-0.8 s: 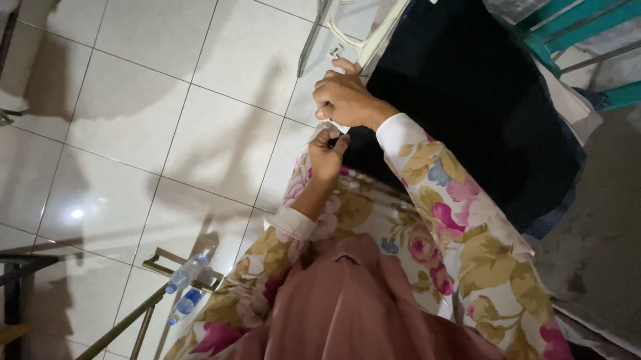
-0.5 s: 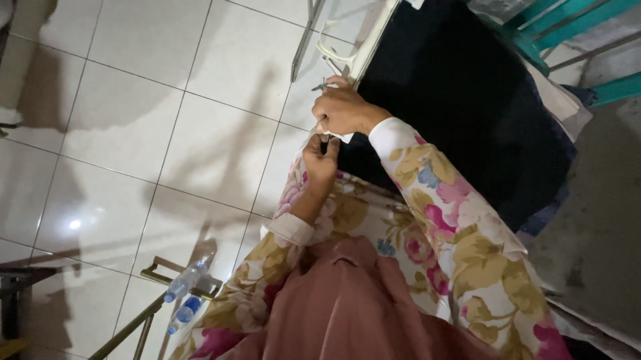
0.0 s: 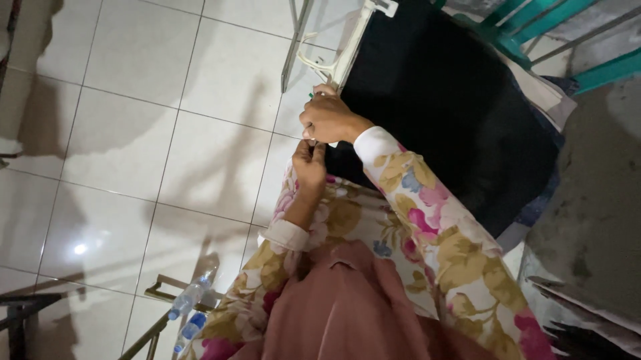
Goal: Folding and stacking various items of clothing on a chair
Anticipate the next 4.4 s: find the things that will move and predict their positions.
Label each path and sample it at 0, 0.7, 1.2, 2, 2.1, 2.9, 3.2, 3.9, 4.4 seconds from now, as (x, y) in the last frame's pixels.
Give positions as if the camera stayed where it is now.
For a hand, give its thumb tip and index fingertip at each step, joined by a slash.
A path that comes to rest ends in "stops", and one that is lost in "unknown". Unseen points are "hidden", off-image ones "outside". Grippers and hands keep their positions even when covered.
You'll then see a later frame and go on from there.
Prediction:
black shorts: (441, 110) (448, 131) (443, 136) (462, 147) (471, 153) (475, 152) (463, 158) stops
white plastic clip hanger: (344, 65) (345, 74) (344, 70) (365, 84) (372, 88) (367, 117) (340, 114) stops
left hand: (322, 140)/(321, 144) (313, 146)/(316, 149) (324, 135)/(314, 135) (332, 157)/(322, 139) (335, 161)/(319, 131) (409, 76)/(406, 40) (441, 121)/(453, 89) (437, 148)/(433, 119) (398, 176)/(412, 151)
right hand: (304, 135)/(313, 132) (334, 152)/(342, 126) (487, 199)/(513, 182) (551, 240)/(566, 240) (574, 249)/(591, 243) (570, 184)/(586, 177) (451, 124)/(470, 97) (420, 160)/(443, 139) (511, 202)/(551, 199)

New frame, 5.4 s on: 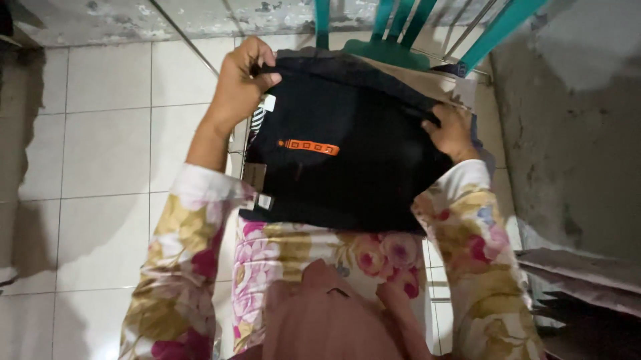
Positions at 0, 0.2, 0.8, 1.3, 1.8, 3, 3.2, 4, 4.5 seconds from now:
black shorts: (349, 150) (350, 126) (362, 126) (348, 121) (348, 121) (348, 121) (348, 121) (348, 121) (384, 119)
white plastic clip hanger: (250, 150) (253, 142) (261, 120) (252, 122) (252, 122) (252, 122) (252, 122) (249, 110) (291, 87)
left hand: (273, 80)/(268, 67) (242, 64)/(236, 48) (270, 196)/(277, 196) (322, 144)/(312, 120) (322, 147)/(299, 121) (313, 171)/(306, 145) (302, 183)/(298, 160) (255, 158)/(254, 158) (312, 167)/(302, 147)
right hand: (428, 125)/(434, 116) (475, 101)/(481, 101) (441, 197)/(438, 194) (359, 152)/(365, 129) (376, 120)/(399, 96) (392, 145)/(409, 120) (426, 152)/(446, 132) (340, 155)/(352, 128) (308, 149)/(306, 131)

